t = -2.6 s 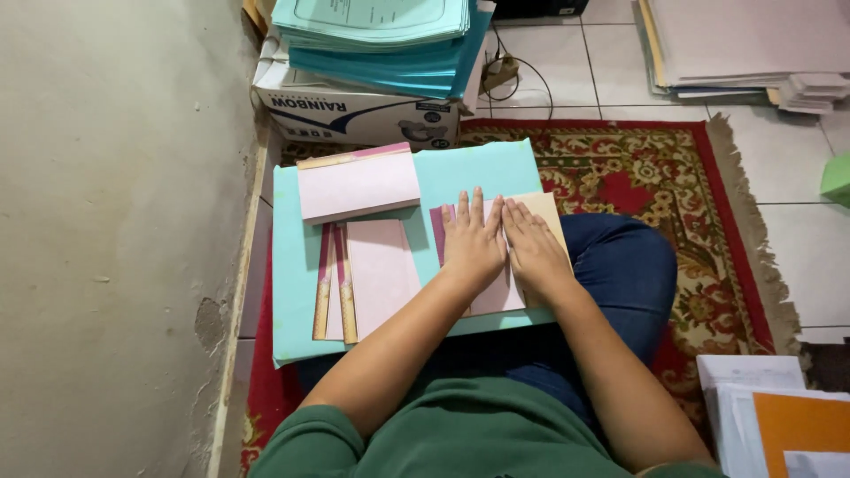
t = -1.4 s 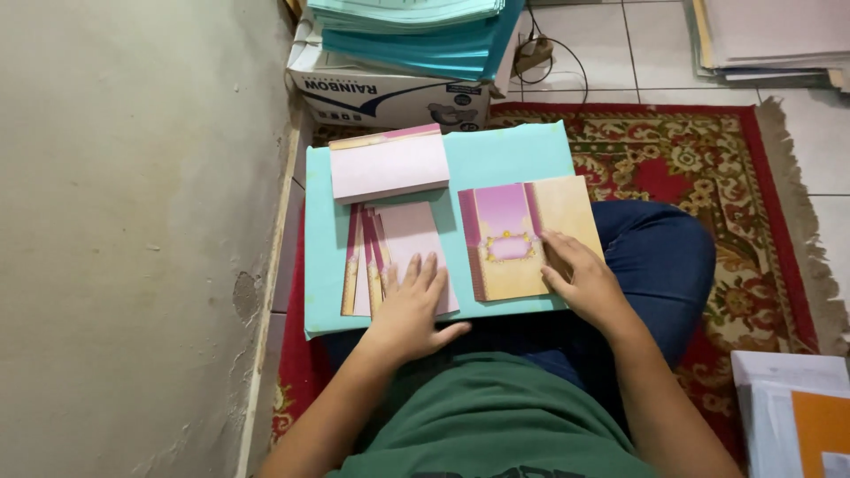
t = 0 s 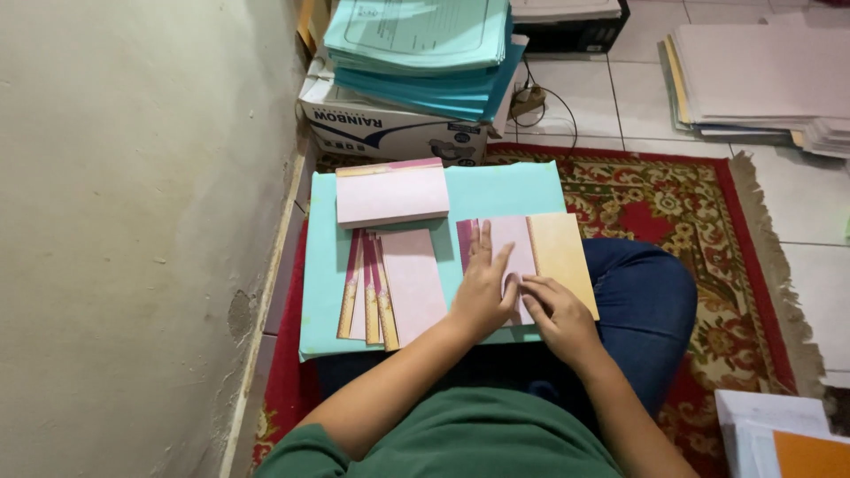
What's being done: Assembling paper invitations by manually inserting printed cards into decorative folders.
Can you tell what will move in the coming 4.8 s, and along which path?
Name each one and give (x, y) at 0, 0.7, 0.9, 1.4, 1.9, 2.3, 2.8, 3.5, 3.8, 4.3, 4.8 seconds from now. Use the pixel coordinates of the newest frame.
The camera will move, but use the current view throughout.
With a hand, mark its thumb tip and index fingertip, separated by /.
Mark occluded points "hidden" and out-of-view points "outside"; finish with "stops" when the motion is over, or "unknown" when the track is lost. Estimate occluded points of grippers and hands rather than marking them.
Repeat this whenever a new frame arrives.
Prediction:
pink and gold invitation card: (507, 271) (507, 270) (501, 270) (505, 271) (500, 270) (497, 269) (500, 271) (449, 280) (406, 287) stops
left hand: (513, 277)/(511, 244) (513, 283)/(519, 250) (515, 274)/(517, 241) (517, 254)/(521, 222) (512, 254)/(509, 220) (517, 252)/(509, 220) (517, 254)/(512, 220) (467, 337)/(500, 319) (457, 359)/(455, 318) (527, 296)/(530, 260) (524, 296)/(531, 262)
right hand: (521, 298)/(515, 285) (533, 261)/(519, 232) (536, 276)/(521, 242) (543, 290)/(529, 256) (526, 260)/(515, 228) (533, 277)/(519, 244) (538, 291)/(527, 257) (537, 283)/(541, 243) (563, 281)/(569, 257) (542, 290)/(582, 261) (576, 279)/(587, 256)

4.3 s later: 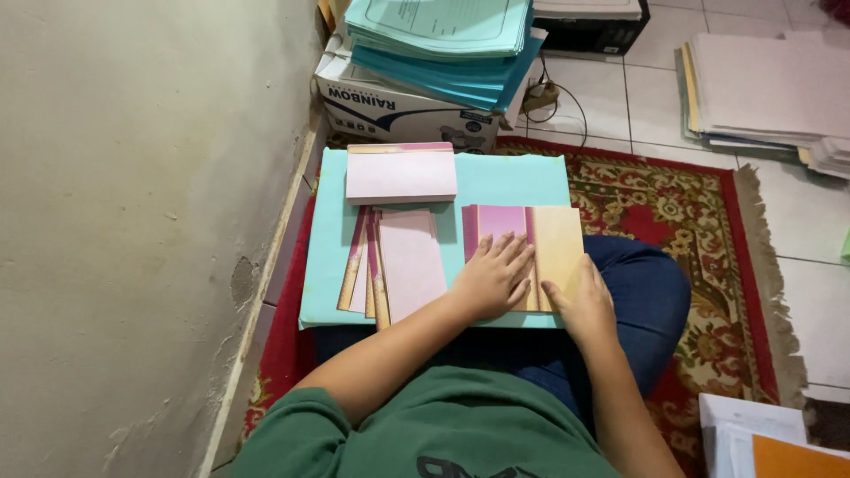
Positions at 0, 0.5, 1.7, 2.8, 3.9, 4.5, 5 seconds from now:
pink and gold invitation card: (527, 259) (532, 256) (530, 258) (508, 255) (505, 256) stops
left hand: (527, 283)/(533, 249) (524, 283)/(533, 251) (522, 281)/(532, 252) (499, 265)/(510, 211) (515, 266)/(517, 232) (521, 249)/(520, 220) (523, 243)/(527, 215)
right hand: (542, 280)/(583, 255) (576, 271)/(589, 249) (580, 277)/(584, 253) (524, 297)/(531, 266) (535, 295)/(524, 257) (530, 269)/(523, 232) (529, 261)/(526, 227)

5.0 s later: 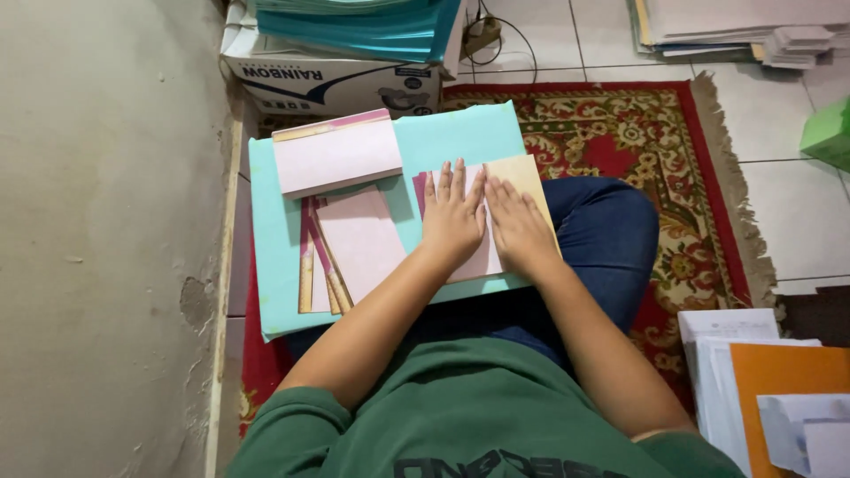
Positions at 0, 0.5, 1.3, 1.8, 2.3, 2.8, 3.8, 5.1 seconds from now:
pink and gold invitation card: (464, 223) (462, 222) (462, 222) (464, 221) (469, 226) (458, 248) (370, 251) (370, 251)
left hand: (483, 207)/(482, 174) (476, 209)/(476, 176) (486, 207)/(484, 174) (488, 221)/(479, 184) (499, 296)/(500, 239) (479, 290)/(497, 267) (501, 252)/(495, 209) (497, 233)/(493, 211)
right hand: (493, 223)/(485, 187) (496, 232)/(487, 197) (496, 231)/(486, 198) (499, 231)/(488, 194) (507, 248)/(500, 216) (504, 248)/(498, 219) (517, 250)/(557, 215) (490, 264)/(496, 227)

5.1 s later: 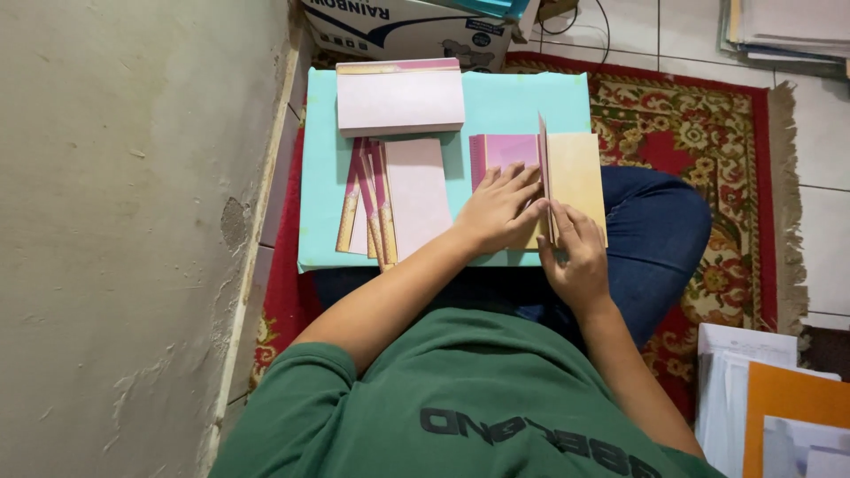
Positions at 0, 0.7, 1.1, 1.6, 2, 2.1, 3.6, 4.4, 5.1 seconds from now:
pink and gold invitation card: (539, 187) (516, 190) (513, 192) (514, 193) (517, 193) (518, 193) (513, 205) (412, 208) (410, 204)
left hand: (548, 206)/(545, 185) (519, 206)/(530, 167) (534, 189)/(547, 150) (530, 180)/(532, 142) (528, 180)/(530, 143) (528, 180)/(531, 144) (533, 274)/(544, 212) (425, 275)/(430, 235) (536, 215)/(546, 173)
right hand: (535, 236)/(550, 199) (546, 235)/(540, 204) (551, 233)/(539, 201) (546, 207)/(535, 171) (549, 207)/(535, 168) (546, 182)/(533, 146) (567, 217)/(557, 187) (550, 227)/(541, 193) (546, 218)/(585, 188)

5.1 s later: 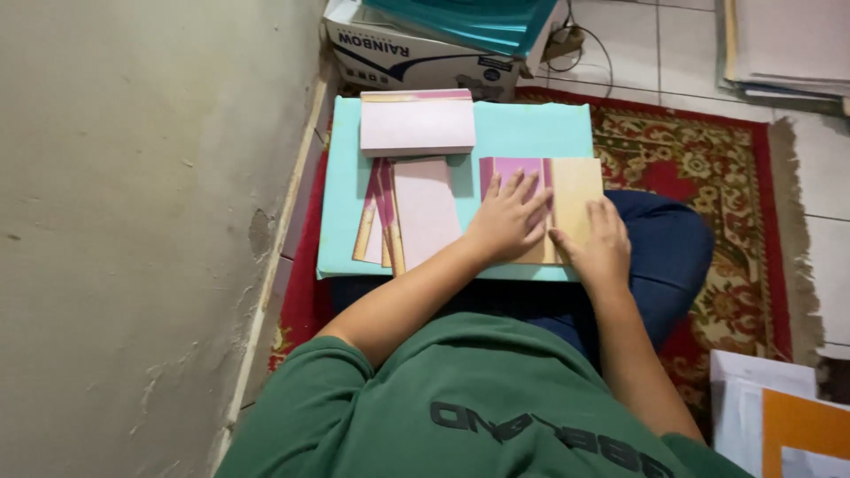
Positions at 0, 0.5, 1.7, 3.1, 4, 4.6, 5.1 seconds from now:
pink and gold invitation card: (547, 211) (551, 210) (542, 207) (526, 212) (526, 212) (525, 227) (425, 217)
left hand: (542, 229)/(551, 190) (549, 235)/(553, 197) (529, 236)/(545, 199) (537, 212)/(540, 179) (549, 187)/(550, 157) (532, 292)/(560, 240) (443, 268)/(466, 241)
right hand: (552, 234)/(589, 206) (591, 229)/(615, 199) (575, 242)/(546, 216) (557, 261)/(551, 221) (558, 264)/(552, 222) (565, 208)/(554, 180) (561, 207)/(557, 184)

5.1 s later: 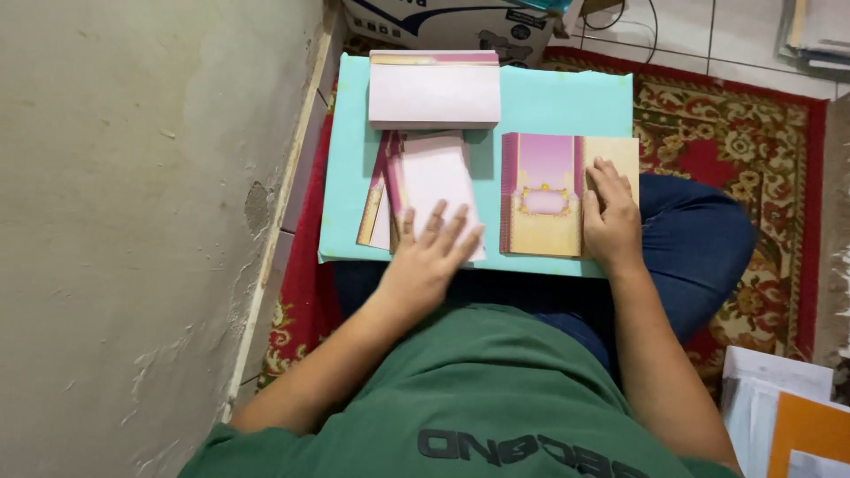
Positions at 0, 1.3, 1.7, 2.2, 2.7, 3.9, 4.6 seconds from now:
pink and gold invitation card: (575, 197) (551, 192) (548, 199) (548, 196) (548, 195) (450, 193) (421, 202)
left hand: (453, 260)/(480, 231) (559, 192)/(547, 129) (561, 207)/(572, 167) (569, 182)/(578, 143) (570, 169)/(582, 134) (471, 248)/(507, 216) (578, 222)/(580, 176)
right hand: (587, 193)/(586, 168) (572, 234)/(572, 203) (578, 205)/(571, 169) (585, 227)/(574, 186) (580, 254)/(578, 206) (593, 191)/(592, 173) (600, 215)/(638, 199)

